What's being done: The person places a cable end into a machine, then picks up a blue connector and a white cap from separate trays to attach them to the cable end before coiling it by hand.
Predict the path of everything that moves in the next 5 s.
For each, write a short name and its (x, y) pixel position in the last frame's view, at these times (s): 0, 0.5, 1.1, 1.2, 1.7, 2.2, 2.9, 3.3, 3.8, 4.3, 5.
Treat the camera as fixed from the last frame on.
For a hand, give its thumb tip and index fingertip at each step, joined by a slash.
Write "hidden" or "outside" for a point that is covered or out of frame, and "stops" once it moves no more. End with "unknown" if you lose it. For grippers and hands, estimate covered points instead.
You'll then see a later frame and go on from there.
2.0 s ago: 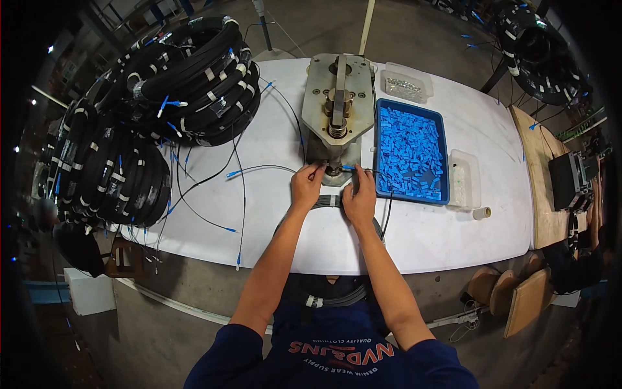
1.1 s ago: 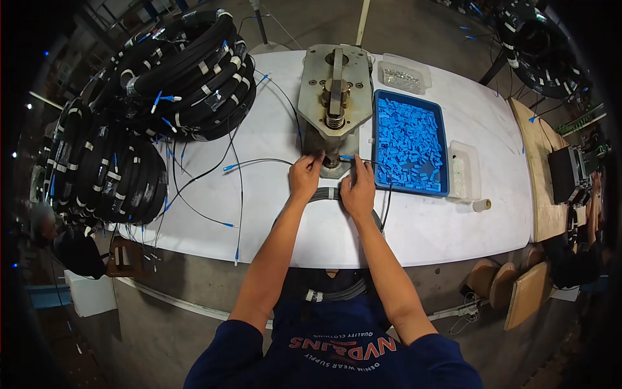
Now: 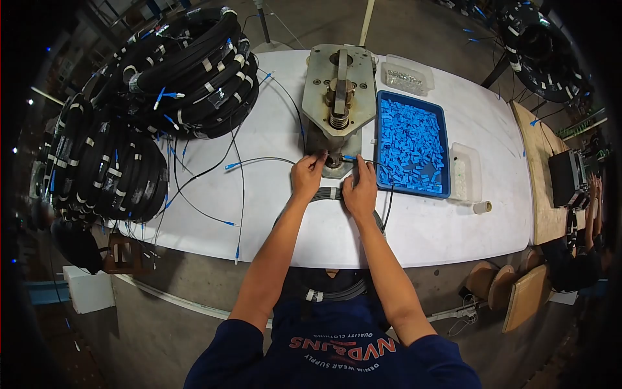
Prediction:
coiled black cable with connector ends: (332, 193) (333, 192) (332, 193) (332, 192) (332, 193) (332, 193) (333, 193) (332, 193) (332, 192) (333, 193) (341, 202)
left hand: (325, 157)/(322, 153) (325, 156)/(324, 152) (324, 157)/(322, 153) (325, 157)/(322, 153) (324, 157)/(322, 154) (324, 157)/(322, 155) (324, 157)/(322, 154) (324, 158)/(322, 154) (324, 158)/(322, 154) (320, 158)/(320, 155) (335, 194)/(339, 194)
right hand: (352, 177)/(360, 155) (352, 177)/(360, 156) (352, 177)/(360, 156) (352, 177)/(360, 156) (351, 178)/(359, 156) (348, 178)/(354, 155) (346, 179)/(346, 171) (346, 178)/(346, 172) (346, 179)/(346, 173) (349, 178)/(350, 168) (352, 206)/(359, 211)

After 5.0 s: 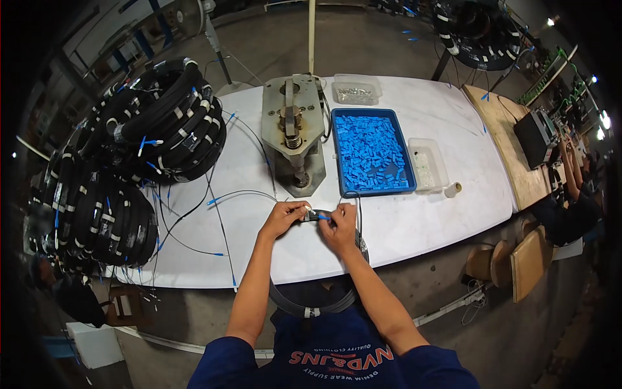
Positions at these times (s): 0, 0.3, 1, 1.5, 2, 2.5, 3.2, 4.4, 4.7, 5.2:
coiled black cable with connector ends: (314, 215) (324, 211) (323, 198) (314, 197) (313, 198) (313, 199) (307, 207) stops
small blue connector housing: hidden hidden hidden hidden hidden (357, 201) (343, 241) (327, 235) stops
left hand: (307, 209)/(311, 209) (321, 223)/(325, 221) (336, 203)/(339, 199) (344, 205)/(347, 201) (349, 202)/(350, 201) (340, 214)/(344, 211) (332, 248)/(334, 242) (318, 239)/(318, 232) stops
right hand: (324, 216)/(331, 219) (333, 236)/(337, 238) (333, 222)/(332, 215) (360, 187)/(360, 178) (349, 187)/(350, 181) (355, 205)/(357, 200) (338, 246)/(338, 235) (324, 238)/(327, 229) stops

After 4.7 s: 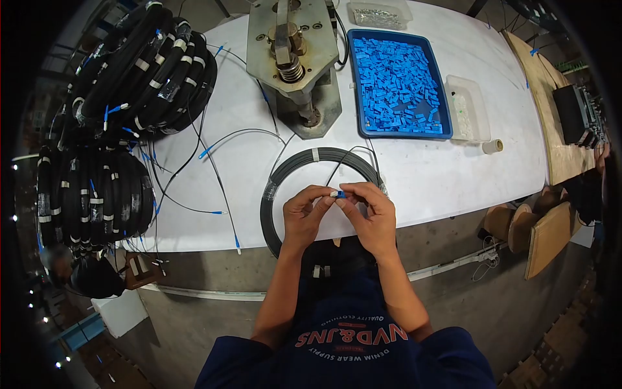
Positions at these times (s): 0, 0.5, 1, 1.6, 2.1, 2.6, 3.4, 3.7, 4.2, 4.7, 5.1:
small blue connector housing: (342, 194) (340, 202) (343, 204) (344, 203) (343, 203) (343, 206) (344, 204) (345, 202) (345, 203) (348, 200) (358, 196)
left hand: (330, 199)/(334, 191) (332, 203)/(335, 194) (333, 204)/(337, 194) (334, 204)/(337, 195) (334, 204)/(335, 197) (334, 206)/(336, 200) (335, 197)/(340, 194) (334, 195)/(339, 193) (333, 193)/(338, 192) (341, 198)/(342, 193) (349, 200)/(348, 195)
right hand: (338, 203)/(342, 189) (334, 207)/(340, 194) (335, 208)/(342, 198) (333, 207)/(338, 195) (334, 208)/(341, 196) (333, 210)/(343, 199) (335, 206)/(346, 198) (334, 204)/(346, 196) (335, 207)/(348, 198) (337, 203)/(348, 195) (344, 199)/(356, 192)

